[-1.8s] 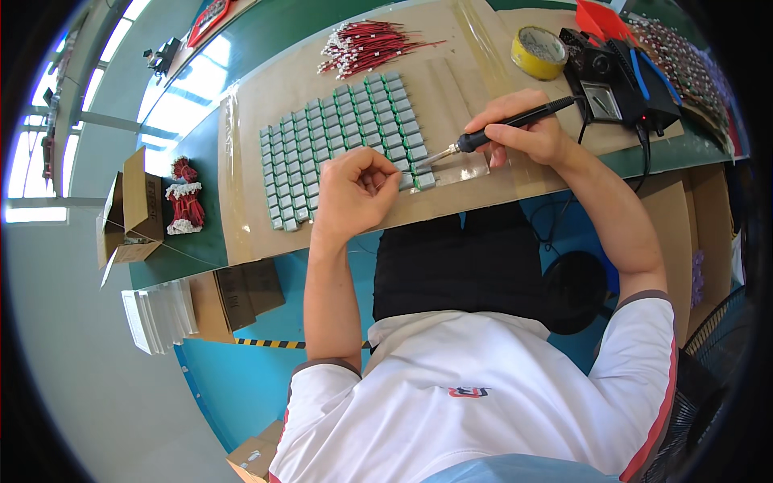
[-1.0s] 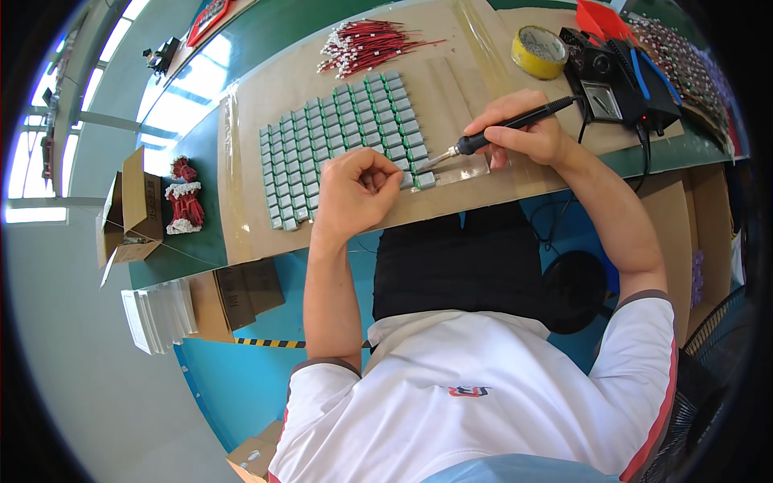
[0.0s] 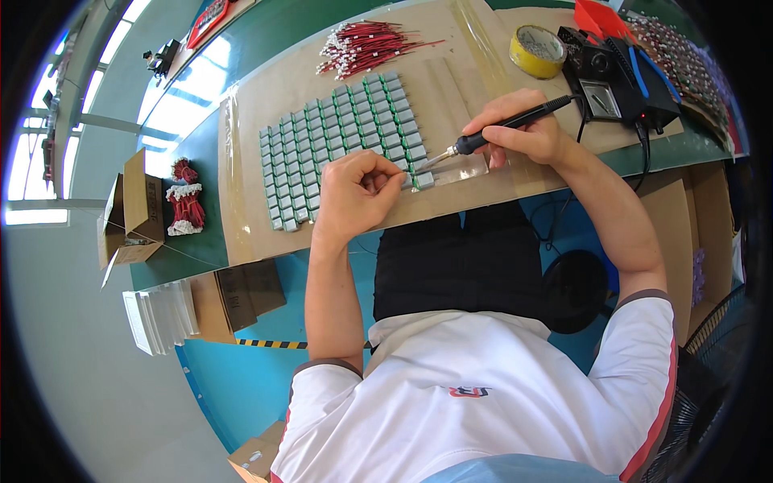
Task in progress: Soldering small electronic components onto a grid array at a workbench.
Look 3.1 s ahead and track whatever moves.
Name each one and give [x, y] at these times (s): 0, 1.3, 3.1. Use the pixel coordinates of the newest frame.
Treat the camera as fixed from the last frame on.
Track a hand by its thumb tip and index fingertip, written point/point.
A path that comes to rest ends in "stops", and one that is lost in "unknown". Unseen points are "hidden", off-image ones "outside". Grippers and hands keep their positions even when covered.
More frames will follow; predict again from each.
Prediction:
black soldering iron: hidden [496, 125] [505, 148]
thin solder wire: [407, 174] [397, 155] [407, 175]
left hand: [396, 178]/[391, 177] [390, 157]/[386, 158] [396, 178]/[391, 179]

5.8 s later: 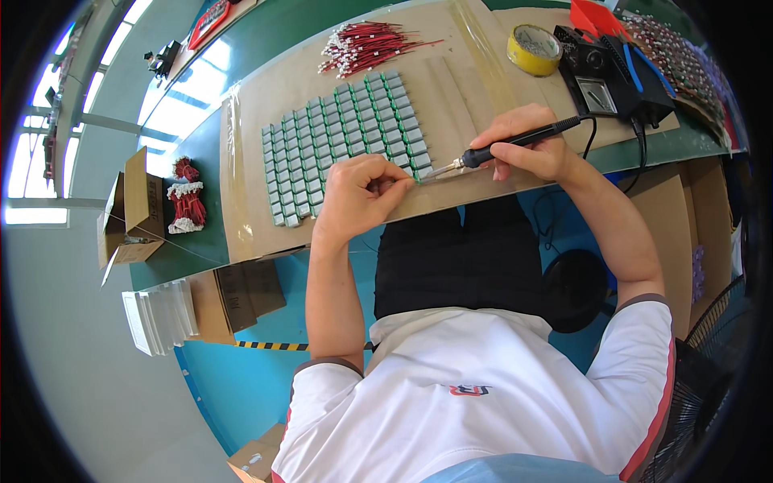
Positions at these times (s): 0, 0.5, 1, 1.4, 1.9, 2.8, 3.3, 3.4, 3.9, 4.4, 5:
black soldering iron: [502, 147] [504, 147] [505, 129] [505, 107] [469, 129] [467, 131] [469, 129] [469, 129] [478, 130] [487, 121] [491, 122]
green grid array of grey components: [344, 144] [344, 144] [344, 144] [344, 144] [353, 145] [355, 147] [357, 144] [357, 144] [363, 138] [364, 130] [367, 127]
thin solder wire: [417, 181] [419, 181] [415, 166] hidden hidden hidden hidden hidden hidden hidden hidden
left hand: [402, 182]/[402, 180] [407, 183]/[406, 180] [406, 168]/[402, 165] [339, 146]/[321, 145] [304, 159]/[281, 167] [310, 158]/[289, 167] [310, 156]/[290, 165] [310, 155]/[290, 166] [320, 147]/[298, 161] [309, 145]/[298, 147] [303, 140]/[298, 141]
right hand: [499, 149]/[479, 149] [501, 150]/[481, 148] [501, 128]/[480, 123] [496, 122]/[480, 101] [459, 172]/[443, 123] [467, 171]/[443, 125] [469, 170]/[443, 125] [468, 171]/[442, 125] [473, 171]/[450, 125] [473, 146]/[459, 108] [473, 126]/[464, 109]

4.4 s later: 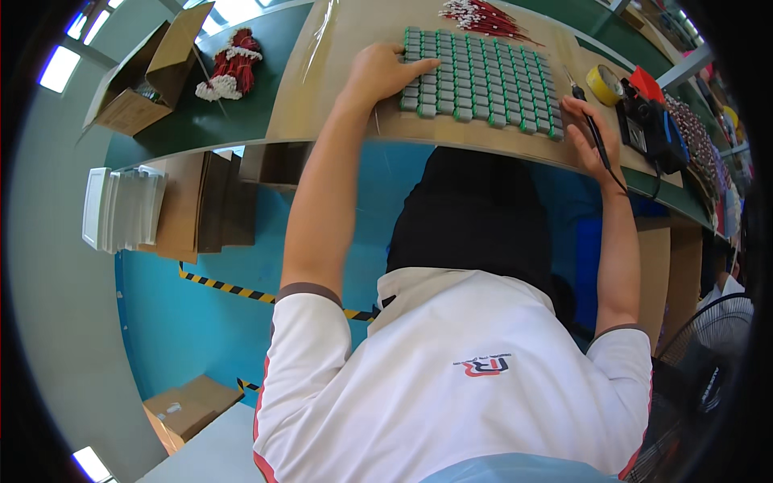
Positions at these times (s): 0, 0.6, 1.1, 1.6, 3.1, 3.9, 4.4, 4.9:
black soldering iron: [588, 118] [590, 122] [590, 123] [593, 142] [593, 136] [599, 135] [603, 130] [617, 125]
left hand: [438, 64]/[406, 64] [429, 58]/[409, 59] [427, 59]/[403, 58] [423, 59]/[401, 53] [397, 78]/[398, 73] [395, 119]/[402, 116] [401, 143]/[390, 125] [509, 153]/[520, 145]
right hand: [571, 130]/[572, 101] [576, 118]/[575, 103] [571, 125]/[573, 107] [571, 148]/[580, 130] [579, 145]/[583, 127] [585, 146]/[585, 130] [577, 151]/[585, 131] [601, 141]/[603, 123]

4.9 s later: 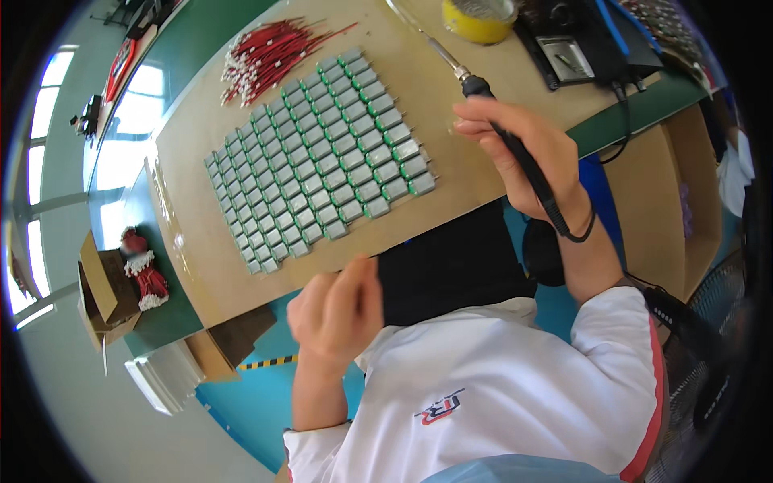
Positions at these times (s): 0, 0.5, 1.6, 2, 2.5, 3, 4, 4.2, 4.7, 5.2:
black soldering iron: [498, 121] [607, 60] [570, 41] [570, 41] [570, 41] [570, 41] [570, 41] [570, 41] [572, 39] [630, 82]
thin solder wire: hidden hidden [235, 281] [291, 314] [291, 314] [291, 314] hidden hidden hidden [312, 291]
left hand: [355, 266]/[354, 261] [277, 287]/[271, 288] [231, 284]/[230, 280] [247, 282]/[234, 274] [273, 277]/[252, 264] [274, 276]/[255, 264] [262, 268]/[247, 258] [211, 246]/[217, 245] [197, 152]/[204, 149] [244, 92]/[239, 90]
right hand: [491, 141]/[480, 108] [612, 53]/[601, 37] [449, 167]/[453, 173] [451, 160]/[457, 176] [455, 161]/[462, 174] [459, 163]/[464, 176] [495, 123]/[490, 129] [560, 87]/[545, 78] [582, 37]/[571, 35] [628, 78]/[632, 61]

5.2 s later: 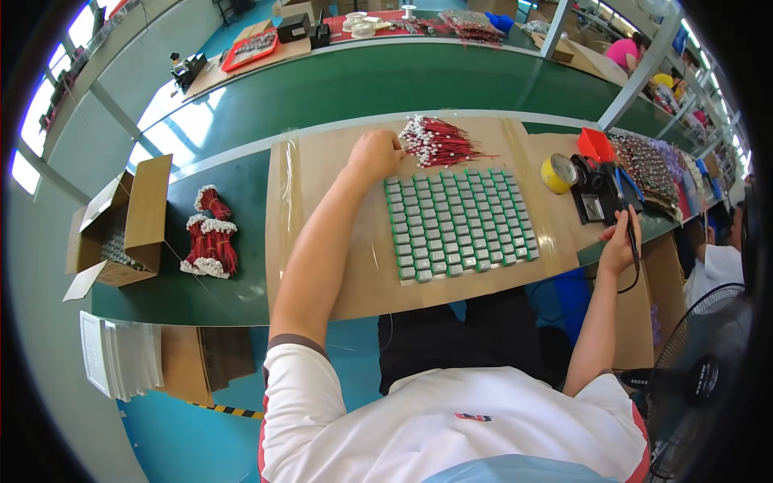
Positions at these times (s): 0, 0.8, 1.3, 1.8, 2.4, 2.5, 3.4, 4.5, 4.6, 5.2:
black soldering iron: [626, 211] [568, 177] [563, 184] [560, 197] [557, 185] [558, 183] [496, 129] [494, 132] [496, 134] [482, 154]
thin solder wire: [390, 332] hidden hidden hidden hidden hidden hidden hidden hidden [407, 183]
red wire with white connector: hidden hidden hidden hidden hidden hidden [401, 158] [427, 165] [438, 172] [440, 178]
left hand: [402, 153]/[395, 150] [405, 271]/[378, 277] [317, 293]/[315, 279] [406, 335]/[400, 328] [416, 230]/[410, 223] [398, 181]/[390, 172] [399, 159]/[394, 157] [413, 178]/[415, 178] [423, 185]/[423, 178] [440, 191]/[439, 186]
right hand: [624, 211]/[627, 202] [563, 170]/[564, 151] [553, 171]/[554, 157] [558, 163]/[559, 152] [551, 161]/[552, 149] [546, 160]/[547, 145] [489, 143]/[479, 126] [467, 161]/[465, 135] [471, 161]/[469, 140] [459, 182]/[456, 162]

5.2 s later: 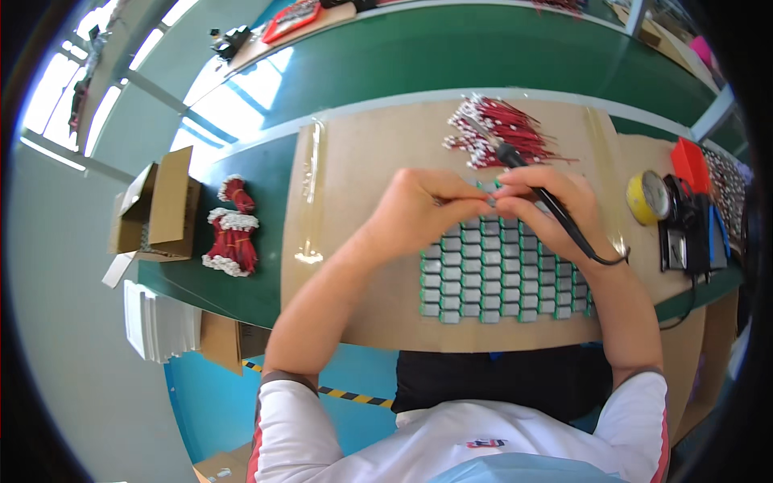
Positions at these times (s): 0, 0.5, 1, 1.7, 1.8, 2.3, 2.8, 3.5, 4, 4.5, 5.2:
black soldering iron: [534, 184] [534, 165] [512, 190] [502, 201] stops
thin solder wire: [435, 199] [418, 174] [419, 183] stops
red wire with white connector: [481, 197] [400, 171] [405, 182] stops
left hand: [480, 213]/[480, 205] [408, 174]/[405, 178] [410, 184]/[403, 185] stops
right hand: [506, 207]/[503, 179] [532, 169]/[516, 142] [512, 199]/[496, 174] [501, 214]/[490, 184] stops

